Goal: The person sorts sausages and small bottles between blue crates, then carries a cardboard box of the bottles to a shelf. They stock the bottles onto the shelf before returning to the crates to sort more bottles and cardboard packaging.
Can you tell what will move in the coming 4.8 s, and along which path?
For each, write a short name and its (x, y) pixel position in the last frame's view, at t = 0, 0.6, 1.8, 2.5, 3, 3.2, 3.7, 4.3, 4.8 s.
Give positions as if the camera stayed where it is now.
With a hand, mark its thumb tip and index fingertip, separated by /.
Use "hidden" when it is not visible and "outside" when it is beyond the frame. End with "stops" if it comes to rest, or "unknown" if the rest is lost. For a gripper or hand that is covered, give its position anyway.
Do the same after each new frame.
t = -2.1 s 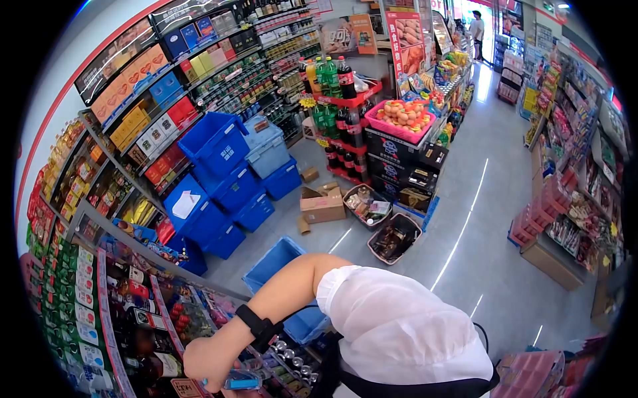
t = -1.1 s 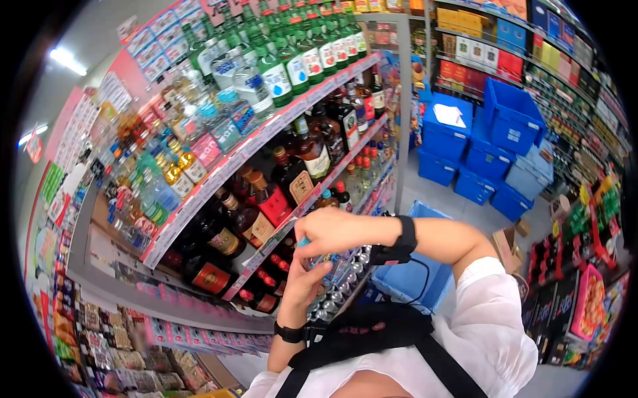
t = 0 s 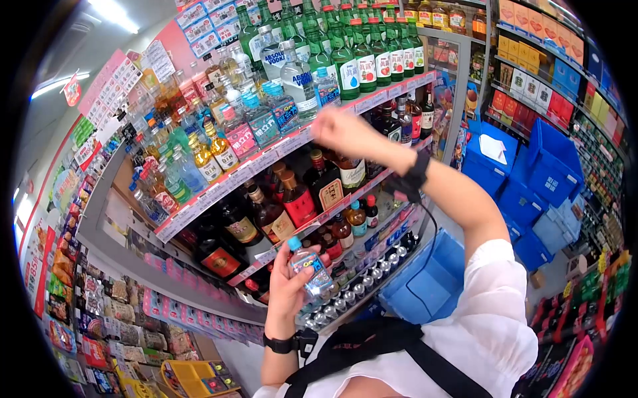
small clear bottle with blue cap and label: (310, 271) (361, 90) (352, 85) (352, 85) hidden hidden hidden hidden hidden
left hand: (313, 269)/(298, 238) (320, 254)/(317, 235) (322, 326)/(317, 318) (390, 360)/(389, 352) (513, 316)/(514, 309) (547, 293)/(548, 286) (554, 235)/(553, 230) (538, 173)/(536, 170) (535, 142)/(532, 140)
right hand: (314, 132)/(322, 124) (355, 79)/(365, 75) (370, 137)/(372, 135) (490, 329)/(491, 325) (566, 321)/(566, 318) (575, 316)/(575, 315) (583, 260)/(582, 260) (580, 159)/(579, 160) (558, 149)/(557, 150)

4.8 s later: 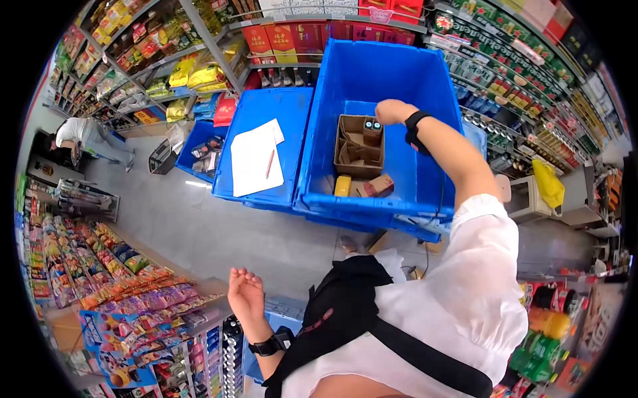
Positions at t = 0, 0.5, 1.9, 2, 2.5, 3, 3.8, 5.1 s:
small clear bottle with blue cap and label: (377, 126) (370, 124) (373, 38) (367, 56) (389, 127) (374, 151) (464, 152) (302, 157)
small clear bottle with blue cap and label: (369, 125) hidden hidden hidden hidden hidden (350, 164) (292, 179)
small red and brown carton: hidden hidden (313, 142) (315, 139) (321, 148) (322, 149) (430, 115) hidden
left hand: (242, 278)/(235, 271) (240, 214)/(236, 208) (302, 144)/(315, 130) (302, 141)/(315, 127) (311, 145)/(323, 138) (296, 161)/(312, 141) (305, 158)/(321, 152) (303, 161)/(305, 146)
right hand: (385, 120)/(384, 121) (378, 124)/(379, 125) (401, 12)/(385, 18) (381, 26)/(364, 36) (336, 127)/(332, 121) (341, 127)/(342, 121) (461, 112)/(466, 119) (336, 101)/(336, 97)

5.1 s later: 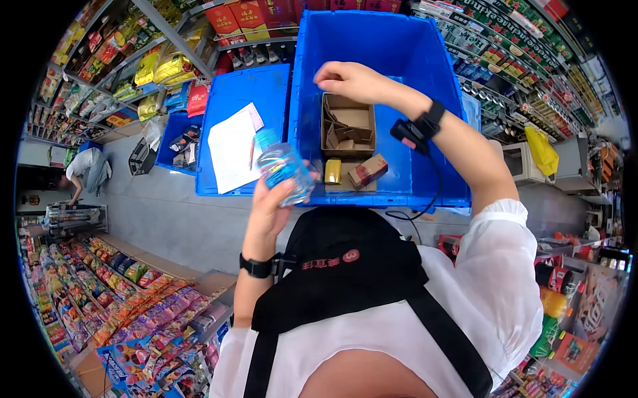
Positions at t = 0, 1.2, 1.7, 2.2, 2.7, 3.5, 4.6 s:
small clear bottle with blue cap and label: (289, 171) (255, 146) (322, 150) (307, 143) (245, 188) (239, 196) (311, 192)
small clear bottle with blue cap and label: (278, 171) (249, 162) (305, 153) (292, 152) (236, 202) (234, 212) (293, 197)
cardboard vodka box with dividers: (348, 126) (509, 93) (480, 248) (416, 229) stops
small red and brown carton: (368, 171) (368, 171) (368, 171) (368, 171) (363, 172) (349, 174) (513, 279)
small yellow package: (333, 171) (333, 171) (333, 171) (333, 171) (333, 171) (329, 169) (544, 242)
flat brown cardboard piece: (348, 180) (348, 180) (348, 180) (348, 180) (348, 180) (361, 176) (471, 247)
left hand: (291, 180)/(291, 154) (254, 161)/(265, 141) (309, 153)/(322, 137) (297, 149)/(308, 133) (238, 199)/(239, 179) (234, 205)/(233, 191) (294, 199)/(312, 174)
right hand: (322, 91)/(321, 85) (532, 140)/(536, 128) (492, 255)/(498, 261) (484, 172)/(489, 160) (374, 173)/(360, 157) (338, 168)/(332, 158) (527, 297)/(535, 264)

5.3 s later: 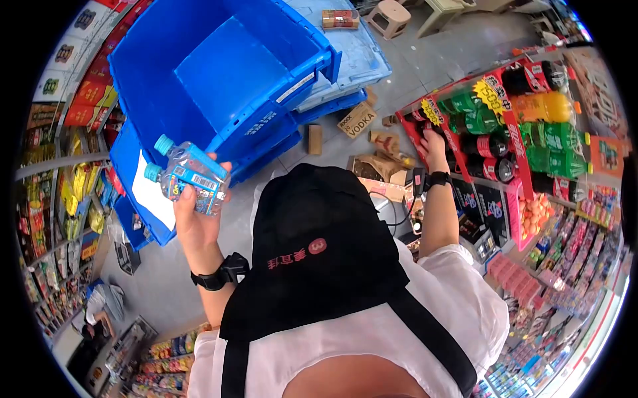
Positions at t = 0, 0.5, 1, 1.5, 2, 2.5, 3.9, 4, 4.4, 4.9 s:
small clear bottle with blue cap and label: (196, 169) (210, 258) (302, 388) outside outside outside outside stops
small clear bottle with blue cap and label: (185, 188) (206, 282) (317, 393) outside (429, 395) (438, 396) outside outside outside hidden
left hand: (184, 188)/(191, 152) (215, 285)/(205, 248) (322, 397)/(298, 385) outside/(371, 397) (427, 397)/(422, 396) outside/(434, 397) outside outside outside outside
right hand: (423, 128)/(422, 128) (208, 239)/(201, 231) (295, 396)/(291, 391) outside outside outside outside outside outside outside

